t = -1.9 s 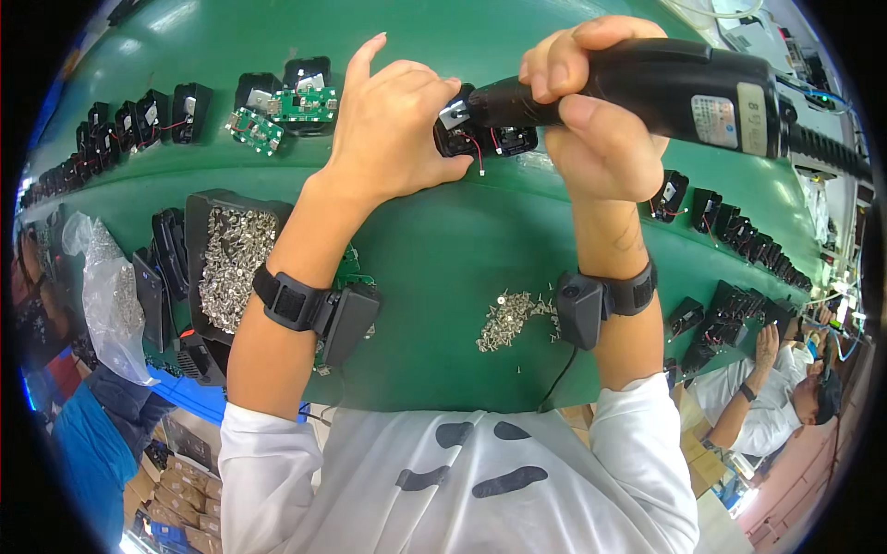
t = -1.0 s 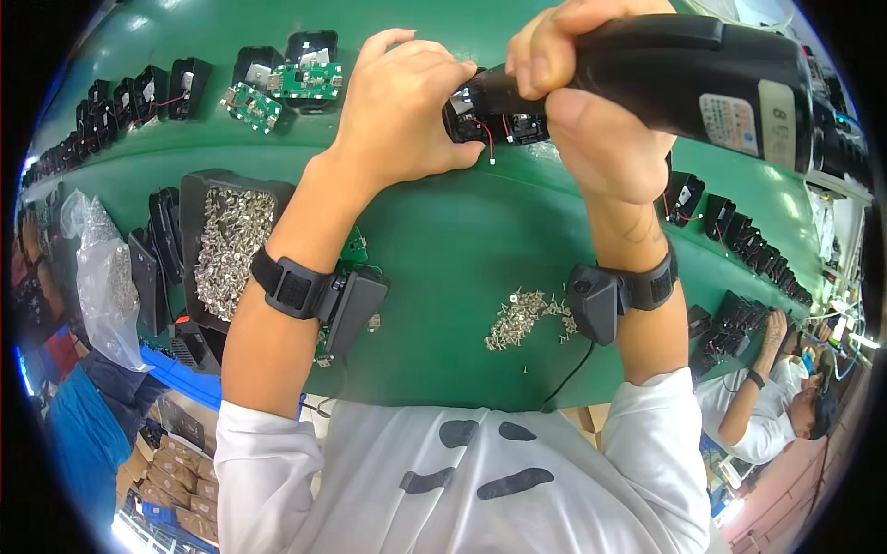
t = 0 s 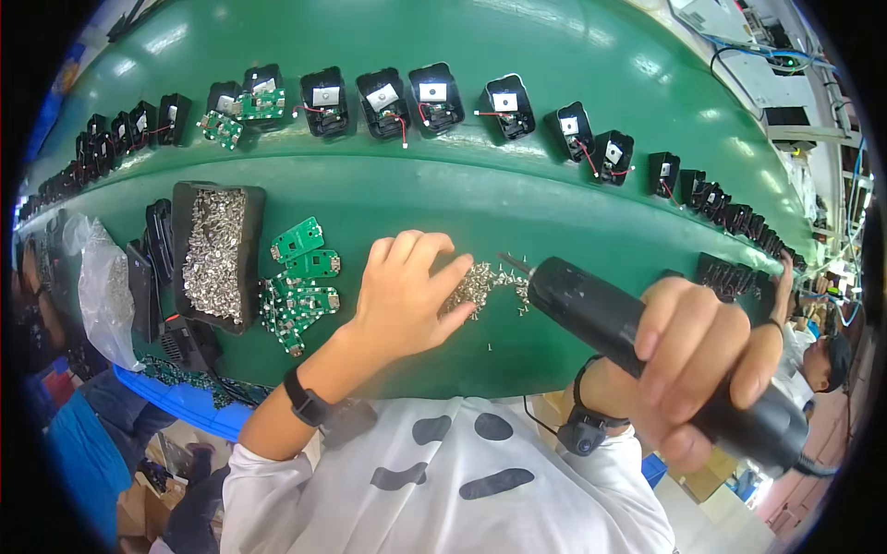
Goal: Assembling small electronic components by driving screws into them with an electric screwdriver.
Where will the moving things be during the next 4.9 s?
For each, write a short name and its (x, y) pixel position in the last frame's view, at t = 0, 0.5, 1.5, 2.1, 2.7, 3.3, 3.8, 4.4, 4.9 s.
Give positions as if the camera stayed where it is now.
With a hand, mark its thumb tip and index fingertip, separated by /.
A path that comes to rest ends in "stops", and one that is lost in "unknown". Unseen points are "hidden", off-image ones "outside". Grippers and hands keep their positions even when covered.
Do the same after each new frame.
black electric screwdriver: (665, 357) (643, 351) (626, 337) (628, 336) (595, 86) (552, 31) (540, 21) (493, 13) (570, 64)
small silver screw: hidden (467, 268) (445, 256) (450, 269) hidden hidden hidden hidden hidden
left hand: (460, 297)/(467, 268) (462, 275)/(456, 266) (432, 223)/(452, 262) (445, 228)/(452, 285) (424, 162)/(411, 102) (417, 123)/(403, 57) (416, 123)/(404, 57) (411, 122)/(400, 72) (413, 122)/(398, 62)
right hand: (660, 448)/(744, 390) (609, 413)/(695, 364) (615, 404)/(692, 346) (609, 399)/(679, 346) (524, 102)/(573, 14) (501, 46)/outside (483, 37)/outside (421, 45)/outside (476, 84)/outside

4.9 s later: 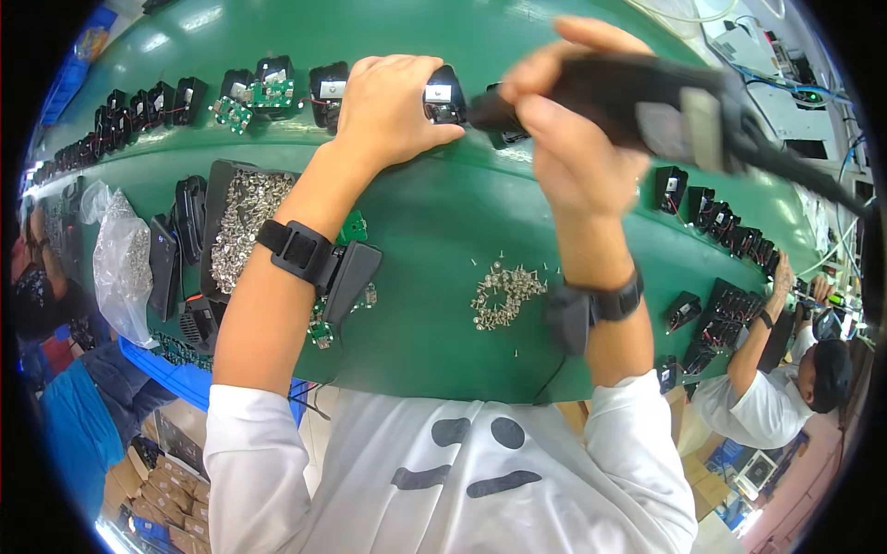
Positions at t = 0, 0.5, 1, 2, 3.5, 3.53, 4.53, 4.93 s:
black electric screwdriver: (617, 104) (651, 386) (647, 402) (699, 272) (630, 111) (635, 116) (705, 353) (707, 360)
small silver screw: hidden hidden (501, 267) (587, 170) hidden hidden hidden hidden
left hand: (451, 128)/(441, 68) (452, 273)/(463, 257) (492, 268)/(490, 254) (498, 123)/(480, 56) (486, 153)/(488, 90) (487, 154)/(489, 90) (486, 268)/(501, 257) (515, 240)/(519, 225)
right hand: (532, 112)/(567, 30) (628, 438)/(683, 419) (634, 487)/(705, 459) (707, 336)/(783, 281) (558, 118)/(594, 56) (564, 123)/(602, 59) (697, 394)/(750, 354) (689, 419)/(760, 375)

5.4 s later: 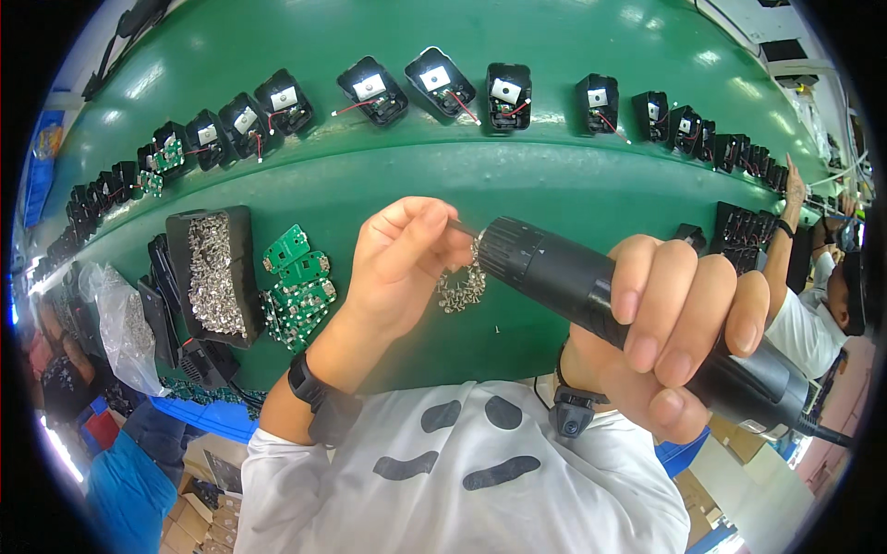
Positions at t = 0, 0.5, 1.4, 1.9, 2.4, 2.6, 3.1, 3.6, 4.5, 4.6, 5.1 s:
black electric screwdriver: (649, 321) (699, 222) (566, 60) (554, 37) (551, 24) (538, 18) (534, 48) (676, 296) (680, 309) (678, 308) (669, 189)
small silver screw: hidden hidden hidden hidden hidden hidden hidden hidden (484, 256) (483, 255) (488, 131)
left hand: (425, 205)/(448, 213) (460, 183)/(424, 107) (440, 124)/(432, 59) (427, 128)/(428, 61) (423, 131)/(425, 64) (424, 127)/(420, 66) (424, 131)/(424, 66) (452, 275)/(458, 244) (464, 238)/(480, 243) (461, 239)/(479, 245) (474, 244)/(510, 255)
right hand: (651, 407)/(746, 344) (729, 318)/(813, 232) (532, 78)/outside (515, 47)/outside (517, 35)/outside (494, 36)/outside (465, 71)/(473, 18) (676, 353)/(740, 280) (689, 388)/(758, 322) (690, 386)/(758, 319) (665, 255)/(726, 151)

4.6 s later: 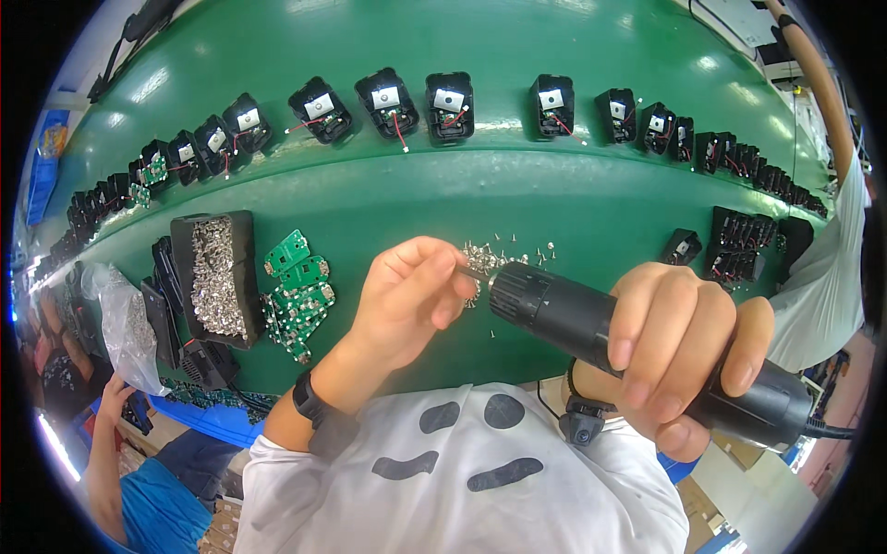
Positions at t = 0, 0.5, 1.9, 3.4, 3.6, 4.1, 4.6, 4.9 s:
black electric screwdriver: (651, 352) (645, 222) (546, 98) (677, 364) (681, 359) (689, 327) (669, 128) (652, 107)
small silver screw: (462, 269) (432, 156) hidden hidden hidden hidden hidden hidden
left hand: (438, 252)/(457, 257) (450, 258)/(493, 266) (443, 143)/(450, 84) (457, 260)/(457, 252) (470, 270)/(476, 258) (472, 241)/(490, 246) (473, 299)/(476, 260) (476, 281)/(474, 252)
right hand: (655, 436)/(741, 377) (635, 298)/(722, 178) (463, 114)/(477, 55) (655, 424)/(737, 371) (674, 435)/(749, 381) (688, 400)/(760, 338) (638, 119)/(673, 70) (612, 102)/(646, 54)

